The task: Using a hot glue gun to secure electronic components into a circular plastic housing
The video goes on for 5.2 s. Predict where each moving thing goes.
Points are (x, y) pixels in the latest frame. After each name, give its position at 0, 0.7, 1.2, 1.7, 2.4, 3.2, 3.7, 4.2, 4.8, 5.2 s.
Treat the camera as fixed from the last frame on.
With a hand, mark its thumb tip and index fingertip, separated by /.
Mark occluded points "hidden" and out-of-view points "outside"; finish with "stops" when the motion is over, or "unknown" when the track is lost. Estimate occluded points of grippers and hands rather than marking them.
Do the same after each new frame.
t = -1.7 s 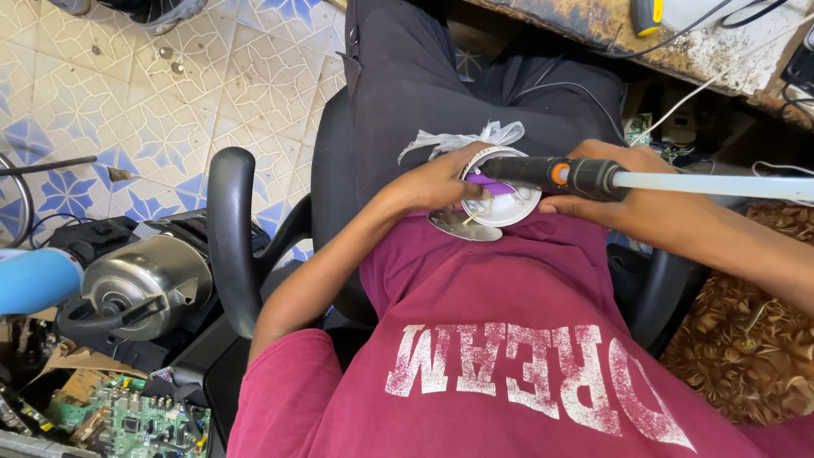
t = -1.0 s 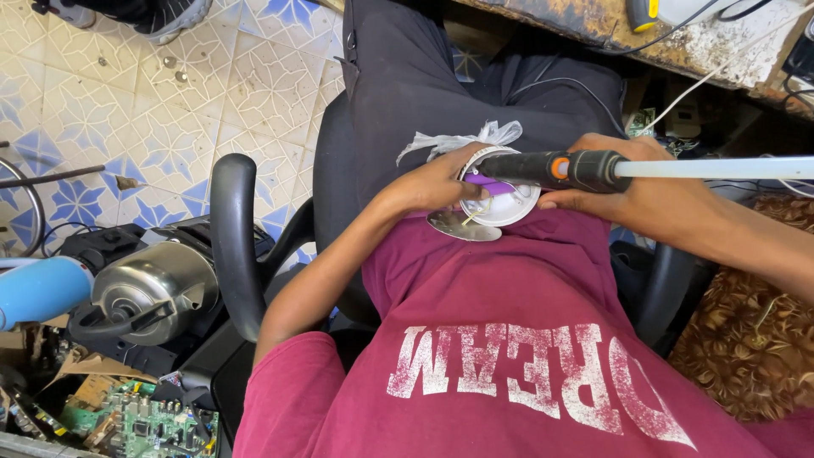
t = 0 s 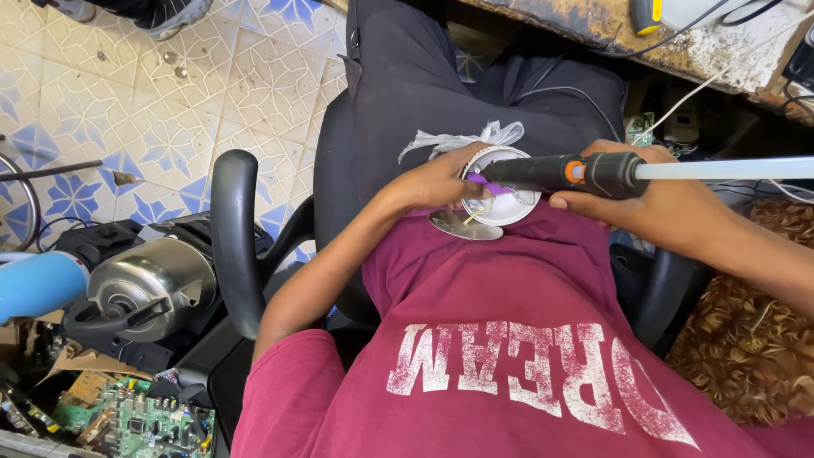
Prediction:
black hot glue gun: (570, 174) (563, 179) (561, 188) (564, 187) (558, 176) (554, 193) (775, 170) (783, 287) (669, 165) (653, 138)
round white plastic housing with purple batteries: (501, 186) (499, 185) (499, 186) (499, 186) (499, 187) (500, 188) (502, 186) (502, 157) (510, 146) (520, 153)
left hand: (483, 192)/(505, 152) (476, 192)/(503, 153) (481, 194)/(500, 154) (476, 194)/(502, 151) (480, 196)/(501, 154) (482, 196)/(502, 153) (487, 194)/(497, 163) (495, 169)/(491, 132) (512, 160)/(496, 113) (518, 164)/(503, 125)
right hand: (557, 205)/(580, 197) (553, 208)/(578, 196) (549, 220)/(570, 193) (555, 219)/(576, 193) (549, 210)/(574, 187) (547, 227)/(574, 187) (750, 213)/(719, 215) outside/(811, 263) (640, 208)/(612, 170) (625, 181)/(592, 150)

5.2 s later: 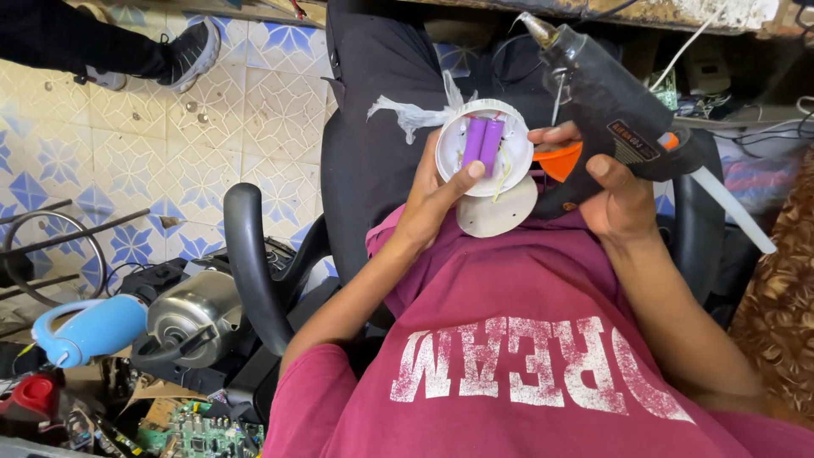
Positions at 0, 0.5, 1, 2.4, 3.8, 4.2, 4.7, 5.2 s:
black hot glue gun: (613, 112) (595, 114) (586, 109) (577, 149) (600, 134) stops
round white plastic housing with purple batteries: (483, 149) (490, 183) (489, 182) (499, 161) stops
left hand: (479, 161)/(466, 124) (492, 188)/(487, 138) (499, 188)/(485, 140) (493, 157)/(471, 128) (510, 184)/(483, 102) stops
right hand: (591, 161)/(557, 134) (573, 155)/(541, 134) (568, 142)/(539, 129) (553, 186)/(589, 137) (577, 165)/(569, 148) (574, 163)/(565, 144) (573, 164)/(560, 149) (570, 165)/(558, 150)

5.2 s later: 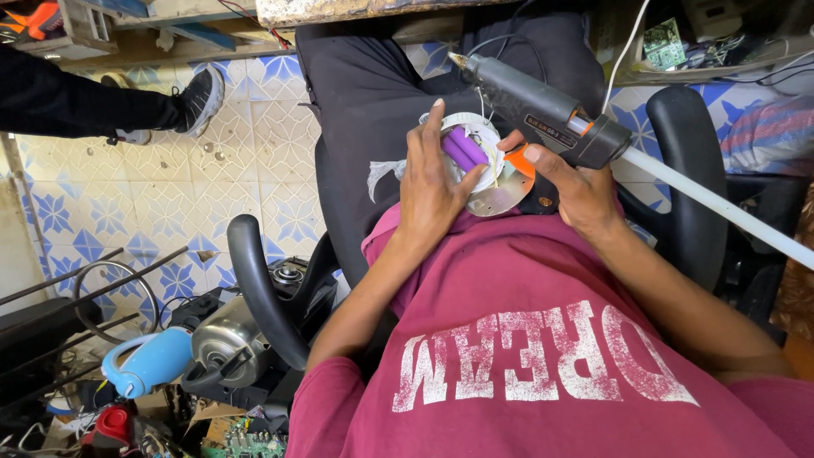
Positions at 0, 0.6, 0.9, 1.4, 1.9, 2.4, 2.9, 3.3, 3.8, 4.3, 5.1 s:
black hot glue gun: (542, 109) (543, 109) (544, 108) (542, 100) (499, 38) (458, 65) (467, 70) stops
round white plastic housing with purple batteries: (467, 151) (466, 149) (467, 149) (459, 147) (451, 157) (445, 131) (449, 132) (448, 142) (449, 148) stops
left hand: (483, 170)/(437, 101) (485, 171)/(431, 98) (485, 168)/(432, 100) (478, 160)/(429, 100) (425, 148)/(430, 130) (426, 137)/(407, 108) (433, 126)/(436, 132) (437, 126)/(436, 128) (439, 138)/(434, 148) (429, 159)/(436, 146) (430, 151)/(436, 139)
right hand: (521, 149)/(510, 135) (523, 144)/(513, 132) (526, 140)/(514, 127) (516, 135)/(513, 113) (489, 69)/(462, 86) (461, 109)/(445, 35) (461, 116)/(454, 39) (458, 117)/(458, 40) (454, 118)/(458, 41) stops

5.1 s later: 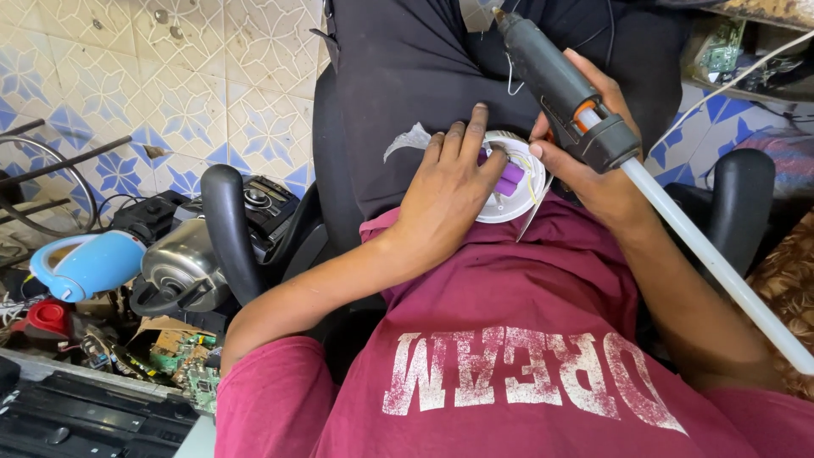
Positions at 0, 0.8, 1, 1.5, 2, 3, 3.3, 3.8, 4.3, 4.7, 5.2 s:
black hot glue gun: (567, 94) (565, 94) (565, 93) (568, 91) (626, 172) (638, 161) (596, 212) (559, 228) (550, 231) (546, 230) (532, 227)
round white plastic housing with purple batteries: (504, 178) (501, 176) (502, 176) (501, 176) (498, 175) (483, 178) (481, 177) (489, 175) stops
left hand: (479, 164)/(490, 152) (470, 171)/(486, 156) (470, 172)/(491, 152) (462, 177)/(487, 155) (452, 186)/(483, 158) (471, 189)/(458, 121) (470, 185)/(464, 127) (473, 187)/(467, 129) stops
right hand: (527, 145)/(569, 54) (525, 143)/(567, 56) (526, 143)/(568, 55) (530, 140)/(575, 52) (579, 223)/(608, 137) (642, 225)/(610, 146) (583, 254)/(580, 180) (544, 275)/(562, 207) (528, 271)/(553, 202) (521, 272)/(546, 202) (511, 270)/(537, 200)

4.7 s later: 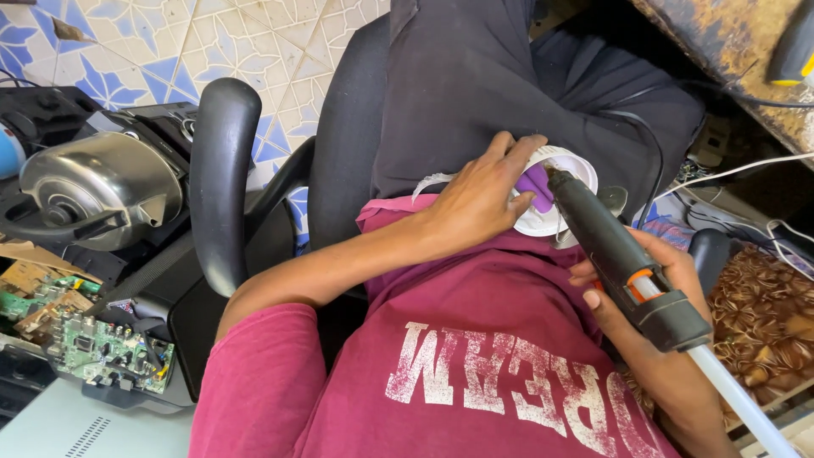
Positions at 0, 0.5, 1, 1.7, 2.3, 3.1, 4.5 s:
black hot glue gun: (623, 258) (606, 252) (600, 250) (590, 250) (582, 257) (610, 243) (640, 247)
left hand: (529, 198)/(543, 142) (528, 198)/(545, 143) (527, 198)/(544, 145) (527, 197)/(545, 146) (525, 198)/(545, 148) (537, 197)/(552, 145) (549, 192)/(557, 149)
right hand: (590, 292)/(624, 232) (576, 288)/(611, 228) (569, 281)/(608, 226) (550, 290)/(601, 229) (549, 298)/(601, 239) (571, 271)/(616, 230) (614, 274)/(636, 239)

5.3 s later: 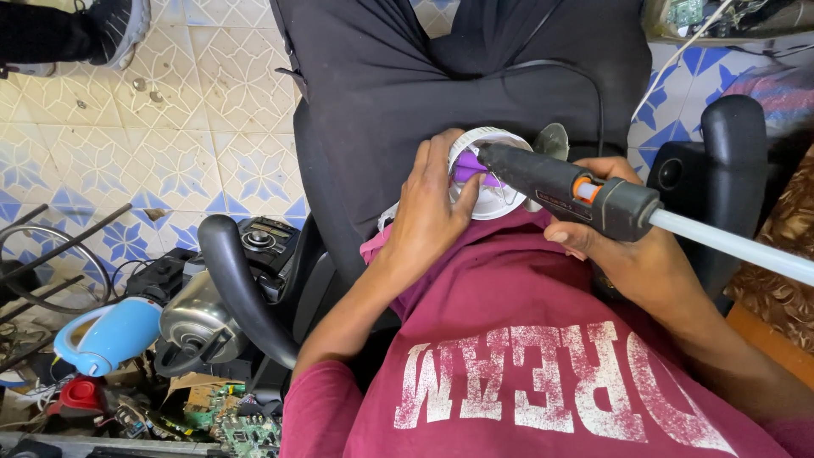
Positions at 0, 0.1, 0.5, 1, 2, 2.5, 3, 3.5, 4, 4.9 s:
right hand: (551, 229)/(569, 180) (548, 229)/(570, 181) (546, 233)/(571, 188) (555, 236)/(574, 186) (539, 237)/(573, 182) (546, 237)/(574, 187) (545, 234)/(580, 189) stops

